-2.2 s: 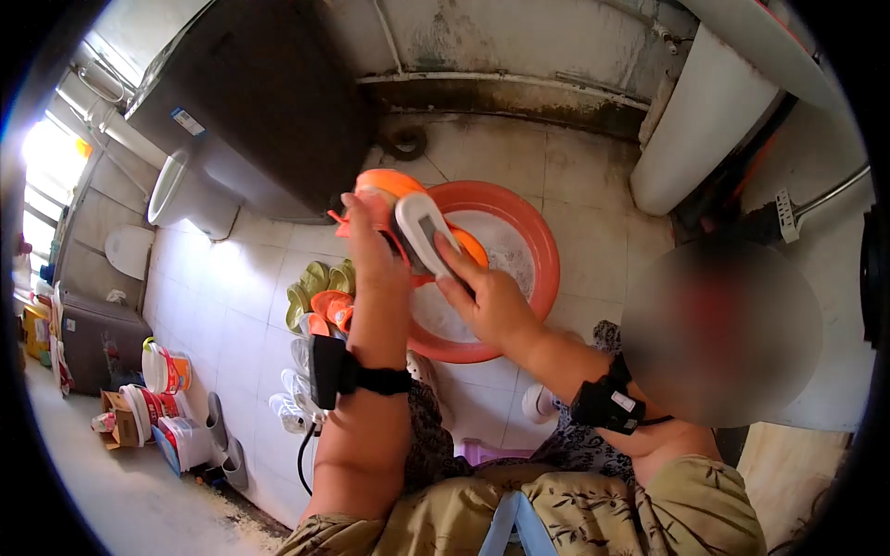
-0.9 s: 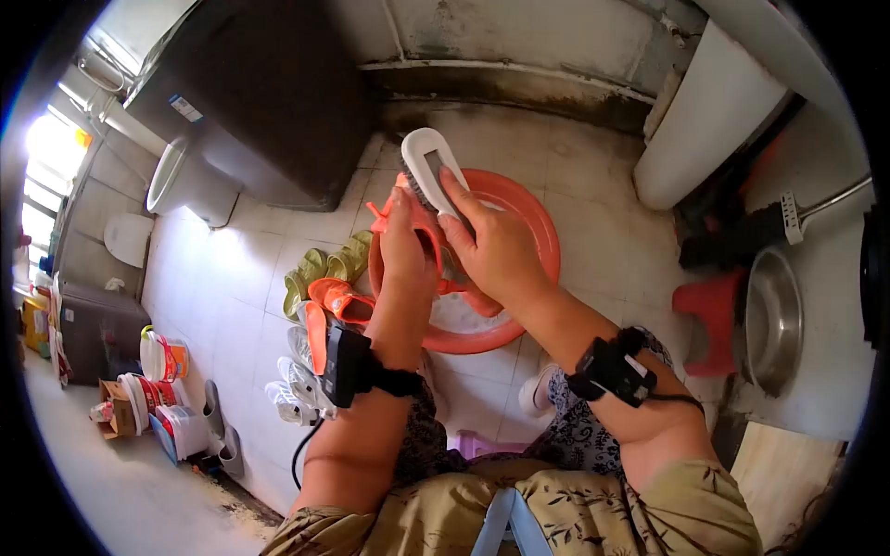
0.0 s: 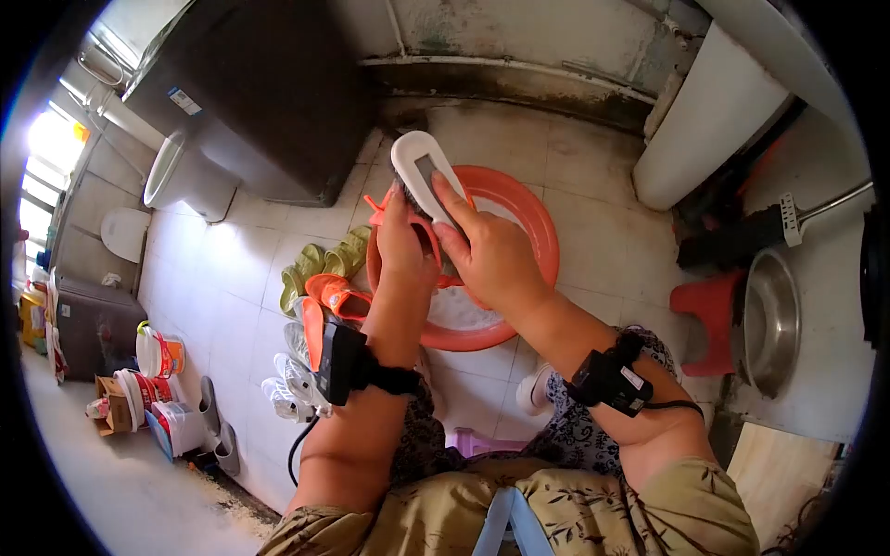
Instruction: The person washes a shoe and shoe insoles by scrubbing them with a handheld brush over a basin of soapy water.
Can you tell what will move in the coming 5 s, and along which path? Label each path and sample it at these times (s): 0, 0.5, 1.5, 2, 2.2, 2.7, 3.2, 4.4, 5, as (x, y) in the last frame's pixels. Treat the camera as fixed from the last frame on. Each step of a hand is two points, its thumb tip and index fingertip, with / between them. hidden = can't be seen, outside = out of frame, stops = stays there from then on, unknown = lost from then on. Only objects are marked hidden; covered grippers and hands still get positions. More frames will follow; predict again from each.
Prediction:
orange sneaker: (427, 236) (394, 211) (390, 197) (392, 214) (393, 208) (403, 205) (382, 203) (384, 201) (395, 194)
white scrub brush: (430, 182) (422, 200) (411, 221) (482, 195) (485, 175) (499, 151) (467, 161) (461, 157) (472, 155)
left hand: (390, 178)/(415, 163) (364, 179)/(396, 164) (341, 182)/(377, 169) (296, 197)/(328, 173) (303, 184)/(337, 162) (382, 178)/(419, 178) (411, 206)/(425, 189) (378, 181)/(416, 161) (358, 182)/(407, 157)
right hand: (442, 226)/(441, 175) (436, 246)/(434, 192) (434, 264)/(423, 215) (457, 240)/(496, 175) (468, 226)/(499, 164) (495, 201)/(512, 137) (476, 201)/(471, 165) (458, 209)/(457, 173) (468, 191)/(470, 159)

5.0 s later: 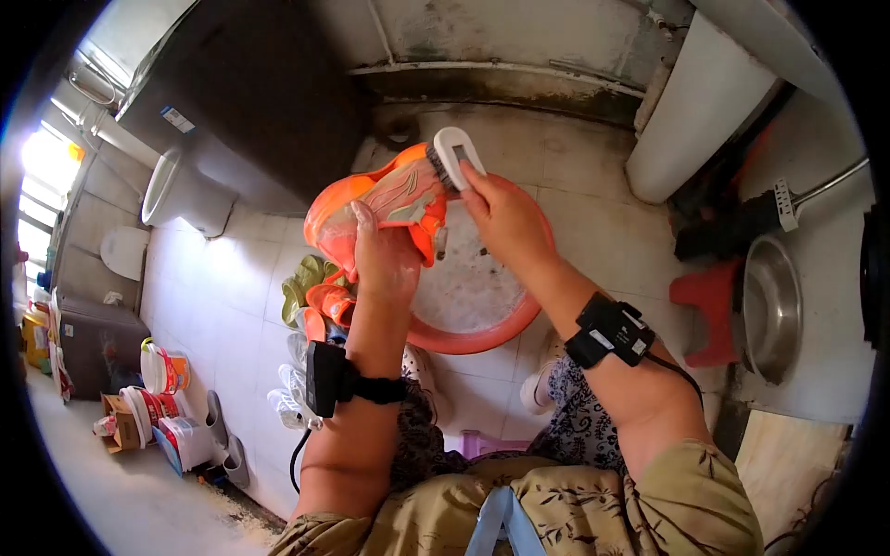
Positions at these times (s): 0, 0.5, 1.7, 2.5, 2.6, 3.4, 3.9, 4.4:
orange sneaker: (385, 206) (369, 206) (383, 223) (362, 209) (366, 202) (375, 209) (371, 204) (367, 200)
white scrub brush: (459, 163) (417, 183) (433, 176) (412, 169) (390, 206) (442, 167) (414, 185) (439, 160)
left hand: (348, 196)/(395, 169) (380, 203)/(399, 183) (415, 218)/(420, 202) (354, 199)/(378, 180) (351, 198)/(372, 182) (359, 199)/(387, 176) unknown
right hand: (456, 199)/(457, 167) (453, 202)/(446, 174) (463, 207)/(452, 183) (414, 213)/(413, 175) (410, 239)/(407, 200) (454, 185)/(458, 156) (436, 207)/(439, 171) (441, 196)/(447, 160)

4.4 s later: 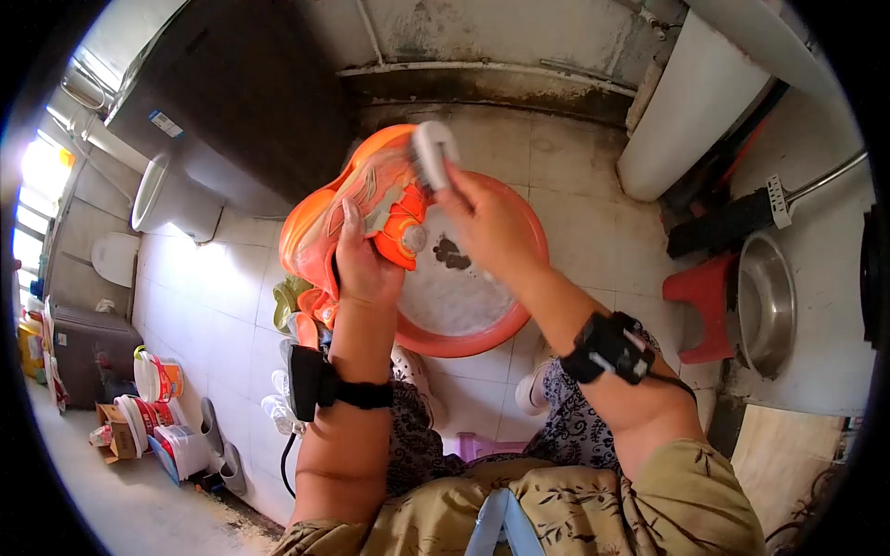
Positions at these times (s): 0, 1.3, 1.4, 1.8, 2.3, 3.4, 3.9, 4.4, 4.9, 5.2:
orange sneaker: (362, 202) (370, 212) (367, 214) (381, 210) (383, 210) (388, 207) (391, 202) (393, 213) (392, 216) (375, 222)
white scrub brush: (435, 160) (471, 168) (462, 157) (429, 170) (454, 165) (437, 174) (505, 136) (463, 165) (428, 180) (400, 205)
left hand: (344, 192)/(380, 168) (389, 208)/(395, 180) (394, 210)/(399, 180) (401, 222)/(404, 189) (350, 200)/(392, 174) (337, 205)/(384, 181) (333, 205)/(375, 181) (357, 203)/(395, 185) stops
right hand: (438, 197)/(443, 160) (474, 186)/(474, 176) (463, 184)/(464, 162) (451, 200)/(451, 162) (444, 213)/(441, 176) (454, 206)/(458, 165) (494, 164)/(517, 124) (483, 195)/(489, 148) (452, 198)/(457, 158) (419, 239)/(418, 185)

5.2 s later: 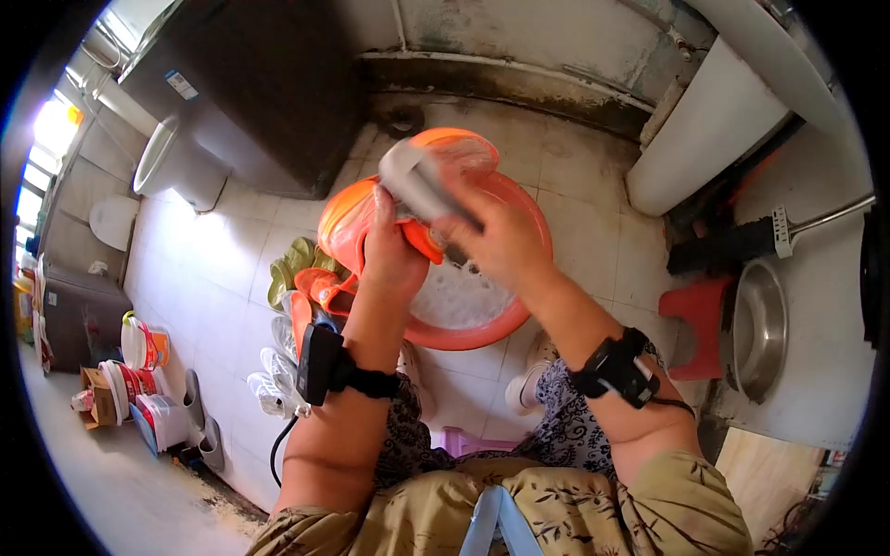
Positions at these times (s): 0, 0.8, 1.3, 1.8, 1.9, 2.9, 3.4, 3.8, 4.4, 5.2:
orange sneaker: (394, 202) (394, 201) (389, 206) (376, 204) (387, 207) (411, 209) (411, 210) (415, 213) (407, 213) (407, 215)
white scrub brush: (423, 186) (494, 160) (476, 163) (417, 205) (449, 184) (516, 148) (471, 160) (456, 165) stops
left hand: (371, 180)/(414, 160) (382, 183)/(419, 167) (381, 186)/(418, 167) (371, 183)/(414, 170) (366, 183)/(414, 164) (399, 203)/(419, 185) (394, 192)/(434, 176) (411, 204)/(440, 179) (409, 204)/(433, 179) (413, 209)/(435, 187)
right hand: (439, 223)/(443, 169) (490, 186)/(508, 150) (470, 195)/(481, 152) (434, 238)/(437, 181) (464, 206)/(472, 158) (514, 166)/(532, 140) (466, 199)/(487, 148) (471, 197)/(475, 154) stops

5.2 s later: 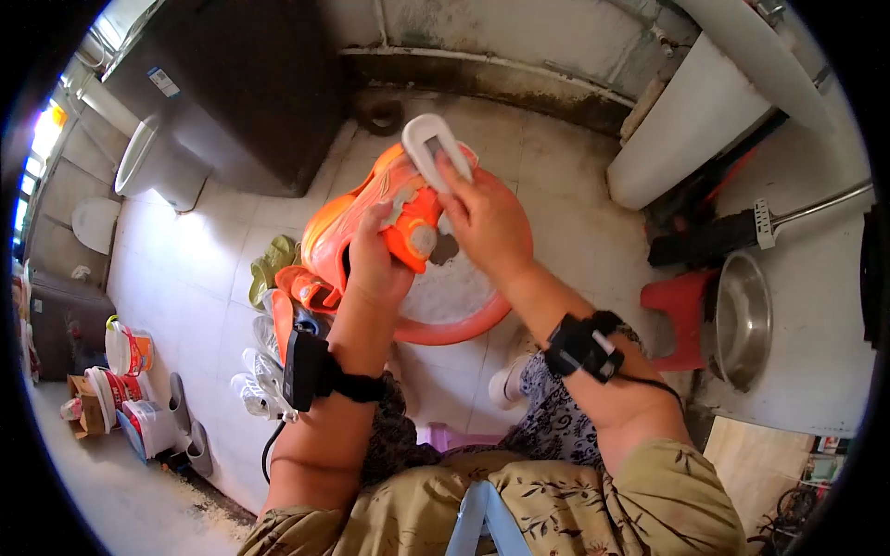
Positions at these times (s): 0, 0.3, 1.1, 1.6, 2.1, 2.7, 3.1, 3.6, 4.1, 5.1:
orange sneaker: (388, 206) (380, 206) (383, 212) (383, 218) (381, 216) (373, 217) (377, 222) (387, 225) (399, 228) (390, 201)
white scrub brush: (437, 156) (443, 150) (427, 158) (456, 154) (427, 172) (456, 157) (387, 208) (396, 197) (447, 167) (439, 156)
left hand: (393, 199)/(415, 178) (396, 197)/(417, 181) (410, 205)/(427, 187) (426, 215)/(437, 208) (372, 180)/(431, 173) (413, 187)/(435, 185) (434, 223)/(433, 221) (444, 230)/(439, 215) (445, 228)/(440, 201) (408, 206)/(419, 180)
right hand: (457, 185)/(454, 145) (464, 183)/(460, 147) (453, 183)/(448, 148) (468, 183)/(462, 153) (446, 213)/(439, 175) (471, 187)/(466, 156) (415, 247)/(402, 207) (418, 242)/(408, 205) (456, 192)/(452, 166) (449, 197)/(449, 161)

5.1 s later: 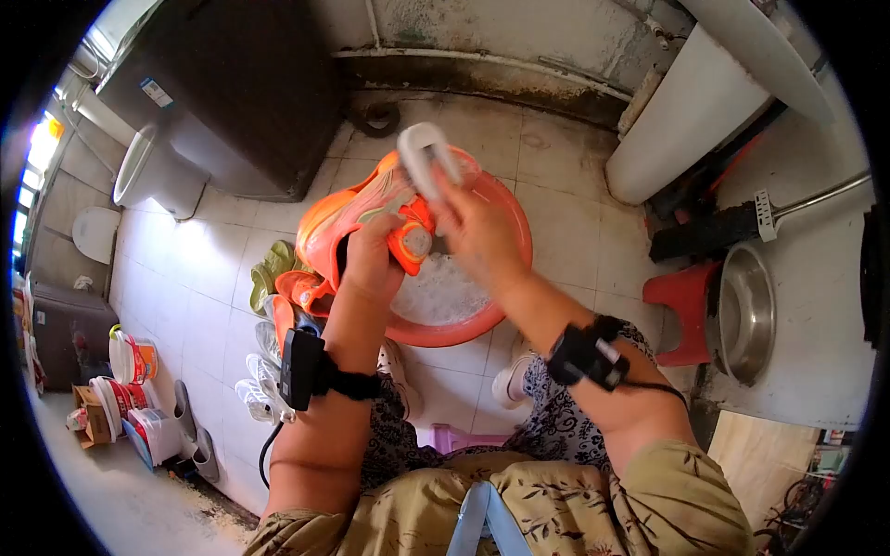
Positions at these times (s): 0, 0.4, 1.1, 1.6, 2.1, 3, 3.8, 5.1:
orange sneaker: (381, 210) (387, 213) (439, 195) (427, 197) (437, 192) (420, 188) (400, 201) (418, 221)
white scrub brush: (430, 163) (424, 169) (517, 133) (524, 124) (508, 112) (472, 141) (479, 142) (490, 148)
left hand: (399, 215)/(410, 187) (396, 213)/(406, 182) (383, 192)/(425, 179) (398, 206)/(423, 187) (369, 198)/(414, 177) (381, 192)/(416, 169) (411, 205)/(419, 180) (410, 198)/(438, 183)
right hand: (440, 203)/(439, 167) (447, 197)/(444, 163) (496, 143)/(513, 124) (500, 137)/(521, 114) (501, 135)/(507, 114) (475, 173)/(481, 137) (477, 175)/(483, 139) (479, 184)/(486, 157)

